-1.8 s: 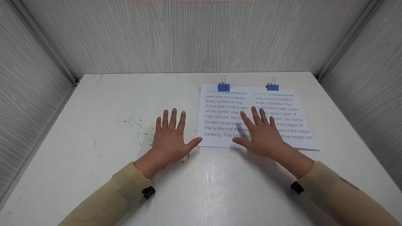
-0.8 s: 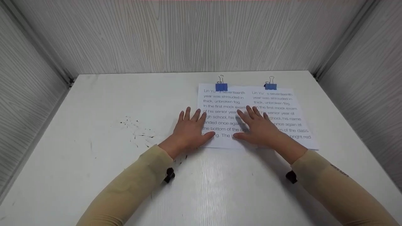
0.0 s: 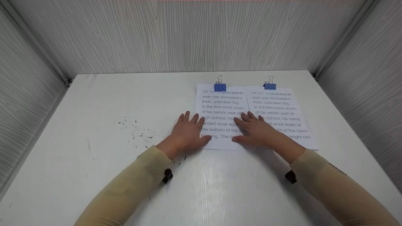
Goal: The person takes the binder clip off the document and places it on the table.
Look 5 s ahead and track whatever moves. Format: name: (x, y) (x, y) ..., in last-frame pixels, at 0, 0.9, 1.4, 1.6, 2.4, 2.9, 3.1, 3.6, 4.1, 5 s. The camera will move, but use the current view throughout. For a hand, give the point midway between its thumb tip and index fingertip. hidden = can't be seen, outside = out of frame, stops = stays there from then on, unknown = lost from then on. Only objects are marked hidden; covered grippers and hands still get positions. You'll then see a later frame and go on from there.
printed white paper document: (221, 116) (215, 127) (212, 134) (212, 137) (210, 147) stops
blue binder clip: (220, 87) (212, 96) (208, 101) (207, 103) (203, 110) stops
left hand: (205, 124) (198, 137) (194, 146) unknown
right hand: (231, 125) (226, 137) (223, 146) unknown

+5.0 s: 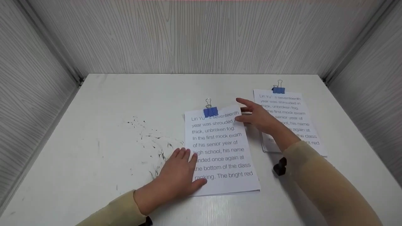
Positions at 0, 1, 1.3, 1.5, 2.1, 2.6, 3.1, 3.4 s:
printed white paper document: (219, 148) (219, 148) (220, 147) (219, 148) (221, 153) (219, 157) stops
right hand: (233, 106) (231, 111) (231, 110) (233, 108) (237, 110) (235, 113) stops

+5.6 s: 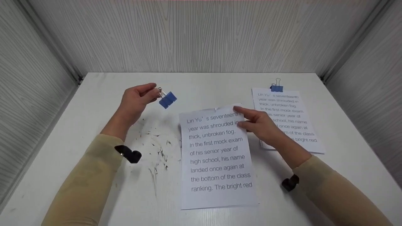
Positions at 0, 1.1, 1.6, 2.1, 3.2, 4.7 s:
printed white paper document: (217, 154) (219, 150) (219, 150) (219, 150) (219, 150) (212, 142)
blue binder clip: (167, 100) (122, 121) (117, 124) stops
left hand: (155, 85) (111, 106) (109, 107) (107, 104) (186, 127) (196, 154)
right hand: (232, 113) (235, 111) (234, 111) (233, 111) (234, 113) (229, 152)

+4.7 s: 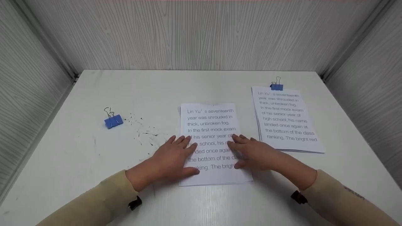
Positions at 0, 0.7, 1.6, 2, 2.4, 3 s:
printed white paper document: (212, 142) (190, 132) (164, 135) stops
left hand: (196, 153) (172, 143) (146, 148) (143, 149) (152, 141) (219, 123)
right hand: (229, 152) (205, 139) unknown

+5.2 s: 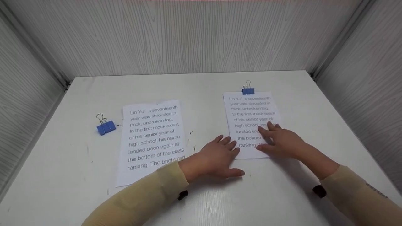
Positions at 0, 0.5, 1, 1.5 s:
printed white paper document: (253, 124) (238, 132) (226, 138) (222, 142)
blue binder clip: (248, 91) (232, 97) (221, 101) (218, 104)
left hand: (238, 157) (222, 168) unknown
right hand: (255, 134) (240, 143) (229, 151) (224, 157)

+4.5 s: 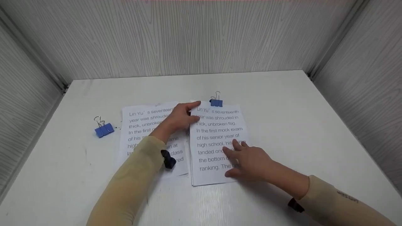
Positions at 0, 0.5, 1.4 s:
printed white paper document: (220, 142) (223, 143) (229, 150)
blue binder clip: (217, 103) (218, 101) (232, 103)
left hand: (198, 106) (199, 106) (208, 111)
right hand: (222, 158) (233, 129) (238, 81)

